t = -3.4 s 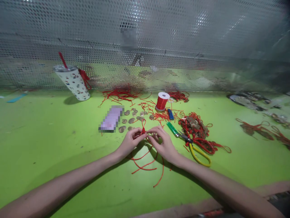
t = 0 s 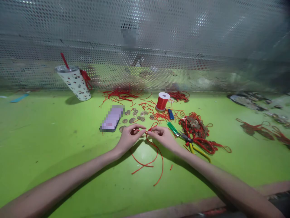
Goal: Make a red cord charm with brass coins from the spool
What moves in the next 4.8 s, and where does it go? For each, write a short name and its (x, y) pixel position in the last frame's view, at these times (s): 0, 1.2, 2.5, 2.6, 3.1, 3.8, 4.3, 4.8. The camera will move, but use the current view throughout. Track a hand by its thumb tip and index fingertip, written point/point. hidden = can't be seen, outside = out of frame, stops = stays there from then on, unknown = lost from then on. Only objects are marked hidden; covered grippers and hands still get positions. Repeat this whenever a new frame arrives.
left hand: (146, 130)/(145, 130) (151, 137)/(146, 139) (151, 135)/(147, 135) (151, 135)/(146, 136) (148, 131)/(145, 135) stops
right hand: (147, 132)/(149, 136) (151, 130)/(152, 134) (152, 128)/(155, 133) (152, 128)/(155, 132) (154, 126)/(155, 130) (152, 127)/(155, 130) (152, 127)/(151, 133) (149, 131)/(150, 135)

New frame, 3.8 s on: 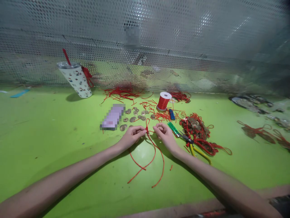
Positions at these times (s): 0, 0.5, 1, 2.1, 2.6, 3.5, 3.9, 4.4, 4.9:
left hand: (149, 131)/(146, 136) (149, 131)/(148, 136) (149, 132)/(146, 135) (150, 139)/(150, 138) (152, 135)/(147, 136) (149, 130)/(147, 131) (149, 130)/(147, 130) (149, 129)/(147, 131) (152, 136)/(148, 132)
right hand: (153, 127)/(155, 130) (153, 127)/(152, 132) (149, 130)/(150, 135) (151, 128)/(152, 132) (149, 132)/(149, 134) (153, 127)/(151, 129) (154, 126)/(152, 128) (149, 131)/(151, 130) (151, 131)/(152, 128)

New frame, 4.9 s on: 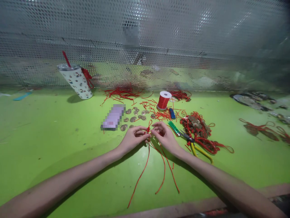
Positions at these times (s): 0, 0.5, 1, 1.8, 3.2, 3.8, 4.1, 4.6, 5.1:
left hand: (152, 135)/(148, 131) (151, 133)/(146, 131) (150, 133)/(147, 131) stops
right hand: (151, 131)/(153, 127) (151, 133)/(152, 130) (149, 134)/(147, 134) (150, 134)/(151, 135) (148, 135)/(150, 132) (149, 134)/(151, 129) (148, 135)/(150, 130) (149, 133)/(151, 130) (149, 134)/(149, 135)

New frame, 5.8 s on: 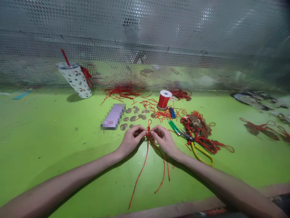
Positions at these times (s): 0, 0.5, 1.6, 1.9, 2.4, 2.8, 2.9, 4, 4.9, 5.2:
left hand: (147, 131)/(147, 134) (148, 132)/(146, 130) (145, 132)/(142, 130) (143, 135)/(140, 135) (147, 135)/(144, 135) (133, 151)/(131, 148) (128, 154)/(126, 149) (153, 142)/(149, 141) (149, 135)/(148, 138) (147, 136)/(148, 137)
right hand: (150, 132)/(151, 135) (150, 131)/(151, 133) (150, 132)/(154, 135) (153, 130)/(157, 133) (150, 133)/(154, 136) (149, 136)/(150, 137) (150, 135)/(150, 136) (150, 134)/(150, 133) (154, 128)/(156, 132) (156, 127)/(157, 131)

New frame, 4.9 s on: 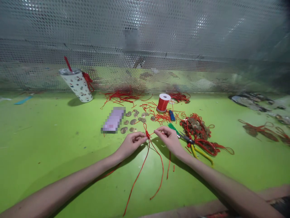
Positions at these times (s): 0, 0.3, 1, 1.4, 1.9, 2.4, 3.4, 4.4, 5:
left hand: (149, 138)/(148, 141) (147, 139)/(148, 140) (150, 139)/(149, 143) (149, 139)/(148, 143) (147, 135)/(144, 144) (146, 134)/(141, 143) (149, 140)/(145, 142) (149, 139)/(147, 142) (147, 132)/(145, 135)
right hand: (154, 131)/(156, 135) (155, 130)/(157, 134) (151, 138)/(151, 141) (149, 137)/(150, 139) (149, 136)/(148, 140) (146, 141)/(148, 143) (145, 142)/(147, 148) (150, 136)/(151, 140) (140, 168)/(142, 169)

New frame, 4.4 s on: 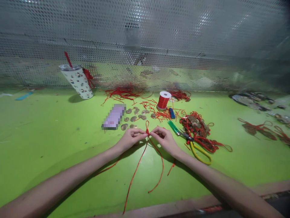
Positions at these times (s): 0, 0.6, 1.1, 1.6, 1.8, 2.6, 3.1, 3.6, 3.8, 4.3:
knotted red cord charm: (147, 132) (144, 128) (144, 128) (144, 128) (145, 129) (149, 126) (150, 126) (146, 129) stops
left hand: (149, 136)/(146, 138) (147, 129)/(145, 132) (146, 128)/(145, 131) (147, 131)/(144, 131) (147, 133)/(144, 133) (154, 152)/(156, 149) (149, 133)/(148, 129) (149, 133)/(146, 134) stops
right hand: (150, 133)/(151, 137) (140, 163)/(142, 164) (150, 134)/(150, 133) (143, 136)/(144, 139) (143, 136)/(144, 139) (150, 128)/(150, 136) (149, 129)/(149, 136) (146, 134)/(145, 142) (147, 132)/(146, 140) (147, 134)/(149, 130)

